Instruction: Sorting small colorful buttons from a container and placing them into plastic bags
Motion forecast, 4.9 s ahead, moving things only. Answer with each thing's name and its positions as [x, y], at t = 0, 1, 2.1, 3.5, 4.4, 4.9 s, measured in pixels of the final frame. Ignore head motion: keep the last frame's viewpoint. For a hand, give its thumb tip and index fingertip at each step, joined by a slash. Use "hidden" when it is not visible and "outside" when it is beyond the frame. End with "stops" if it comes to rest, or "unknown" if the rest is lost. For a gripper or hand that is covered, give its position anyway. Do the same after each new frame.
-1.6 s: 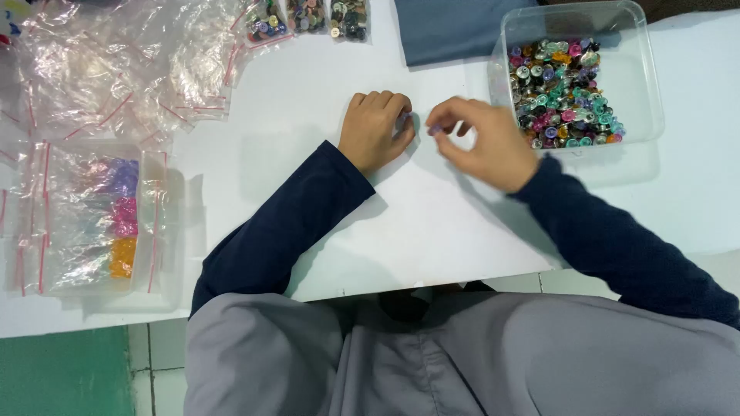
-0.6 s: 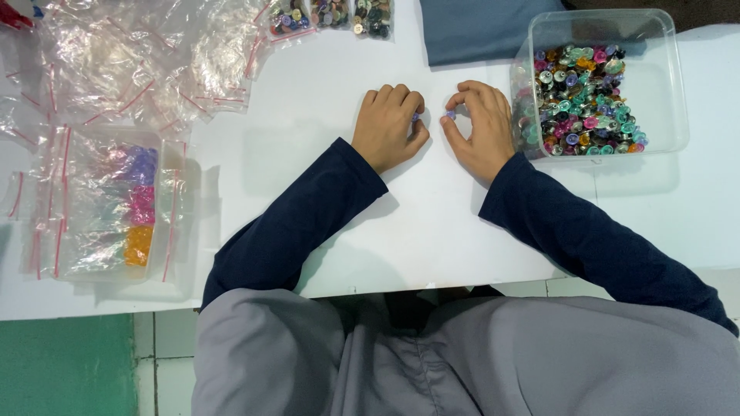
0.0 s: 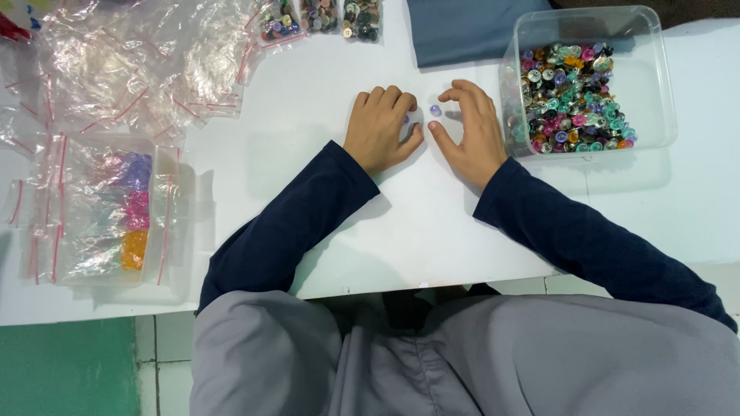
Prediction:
left hand: [416, 127]/[411, 110] [534, 94]/[532, 105] [545, 86]/[564, 83] [351, 124]/[356, 115] [348, 120]/[350, 111] [348, 120]/[350, 112]
right hand: [431, 123]/[440, 101] [539, 116]/[540, 94] [566, 86]/[564, 81] [375, 120]/[379, 110] [372, 121]/[376, 110] [391, 122]/[393, 102]

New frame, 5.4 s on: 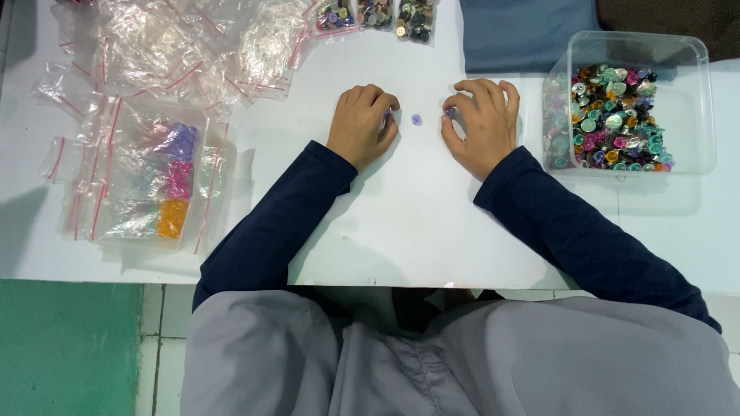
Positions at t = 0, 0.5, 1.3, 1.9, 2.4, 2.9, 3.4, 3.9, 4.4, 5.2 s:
left hand: [389, 117]/[393, 109] [413, 129]/[410, 102] [417, 121]/[413, 108] [497, 118]/[504, 102] [572, 130]/[578, 128] [578, 116]/[583, 108] [639, 86]/[633, 81] [635, 82]/[649, 80] [640, 95]/[629, 92] [652, 70]/[627, 88]
right hand: [445, 115]/[448, 111] [464, 122]/[467, 99] [488, 120]/[481, 108] [530, 125]/[520, 89] [590, 159]/[601, 107] [582, 148]/[588, 112] [662, 86]/[643, 79] [660, 103]/[641, 77] [644, 113]/[639, 87] [653, 97]/[650, 74]

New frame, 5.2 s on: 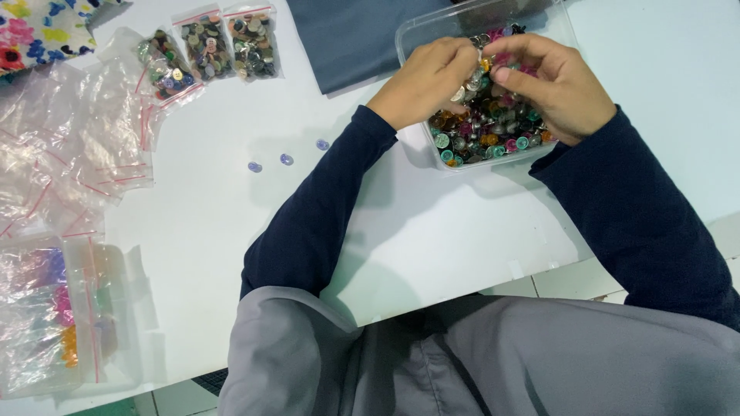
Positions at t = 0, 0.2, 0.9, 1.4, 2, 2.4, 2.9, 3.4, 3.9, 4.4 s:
small purple button: hidden hidden [369, 140] [343, 180] [333, 163] [323, 169] [331, 160] stops
small purple button: hidden hidden hidden [342, 152] [350, 150] [354, 150] [358, 145] stops
left hand: [473, 55]/[460, 79] [492, 55]/[481, 79] [367, 137]/[373, 131] [346, 186]/[346, 173] [332, 167]/[336, 161] [331, 172]/[318, 139] [331, 169]/[331, 144] [330, 167]/[332, 145] [331, 163]/[338, 150] [332, 160]/[337, 147]
right hand: [494, 76]/[484, 52] [502, 58]/[487, 46] [474, 65]/[451, 63] [344, 153]/[333, 145] [357, 152]/[351, 149] [357, 157]/[344, 136] [358, 149]/[349, 138] [358, 149]/[345, 131] stops

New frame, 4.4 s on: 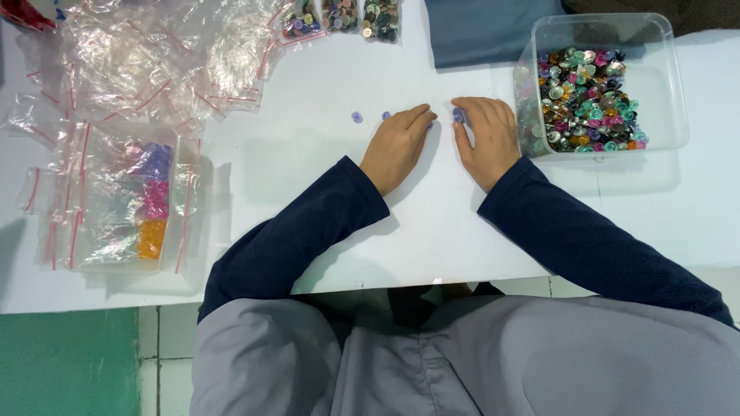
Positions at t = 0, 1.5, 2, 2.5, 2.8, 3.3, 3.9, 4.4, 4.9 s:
left hand: [425, 127]/[434, 116] [547, 145]/[551, 78] [555, 109]/[553, 93] [546, 105]/[559, 89] [551, 93]/[578, 67] [545, 95]/[565, 76] [550, 89]/[562, 78] [544, 106]/[544, 109] [598, 72]/[610, 52]
right hand: [455, 121]/[453, 103] [551, 150]/[568, 70] [594, 105]/[591, 78] [619, 89]/[607, 56] [613, 88]/[620, 46] [625, 96]/[620, 61] [583, 107]/[579, 97] [578, 108]/[579, 92] [611, 85]/[597, 73]

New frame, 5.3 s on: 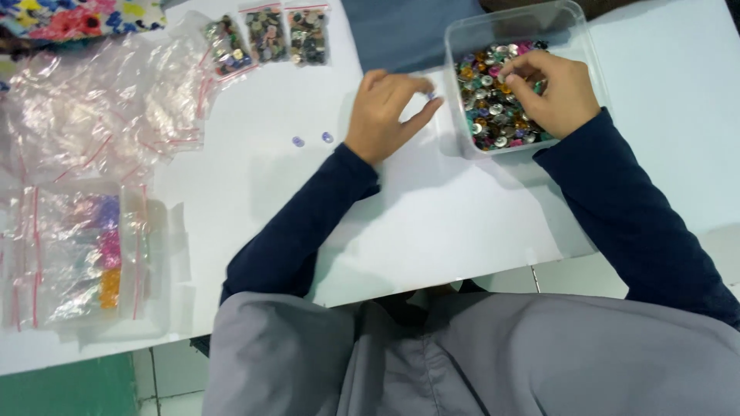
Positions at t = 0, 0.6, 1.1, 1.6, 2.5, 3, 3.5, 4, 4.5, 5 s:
small purple button: [431, 96] [302, 145] [306, 153] [312, 147] stops
left hand: [439, 98]/[427, 94] [307, 148]/[292, 146] [315, 154]/[298, 146] [313, 152]/[302, 129] [312, 155]/[314, 141] [327, 169]/[310, 132] [376, 120]/[362, 98] [506, 147]/[500, 107] [503, 118]/[508, 92] [517, 76]/[531, 59]
right hand: [510, 77]/[505, 74] [330, 150]/[336, 143] [327, 152]/[313, 132] [332, 144]/[327, 134] [333, 142]/[330, 134] [345, 150]/[340, 130] [471, 106]/[468, 77] [519, 146]/[515, 97] [509, 133]/[511, 83] [533, 91]/[520, 54]

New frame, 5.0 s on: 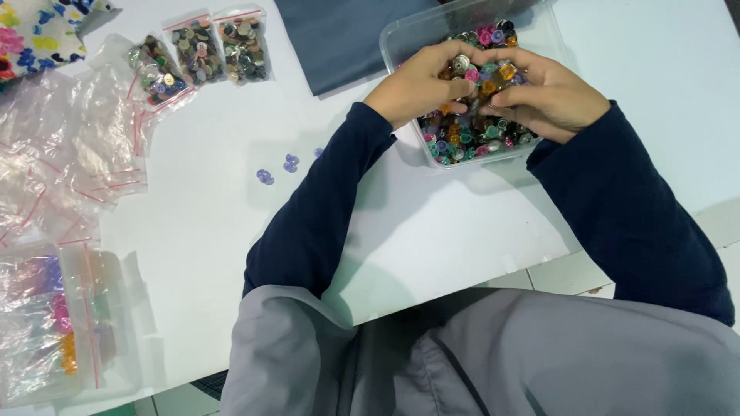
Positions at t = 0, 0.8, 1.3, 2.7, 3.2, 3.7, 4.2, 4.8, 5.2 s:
small purple button: hidden [493, 88] [492, 79] [246, 164] [228, 177] [214, 187] hidden hidden hidden
small clear zip bag: hidden hidden hidden hidden hidden [116, 170] [116, 170] [143, 178] [111, 151]
left hand: [473, 85]/[487, 63] [486, 95]/[484, 81] [488, 80]/[479, 84] [247, 168]/[244, 166] [225, 196]/[220, 189] [220, 193]/[196, 173] [137, 194]/[109, 171] [154, 194]/[161, 191] [135, 195]/[97, 172]
right hand: [493, 101]/[475, 58] [515, 70]/[480, 56] [510, 59]/[474, 62] [386, 112]/[344, 100] [239, 191]/[233, 184] [227, 191]/[216, 177] [162, 198]/[136, 172] [165, 192]/[145, 171] [117, 172]/[108, 152]

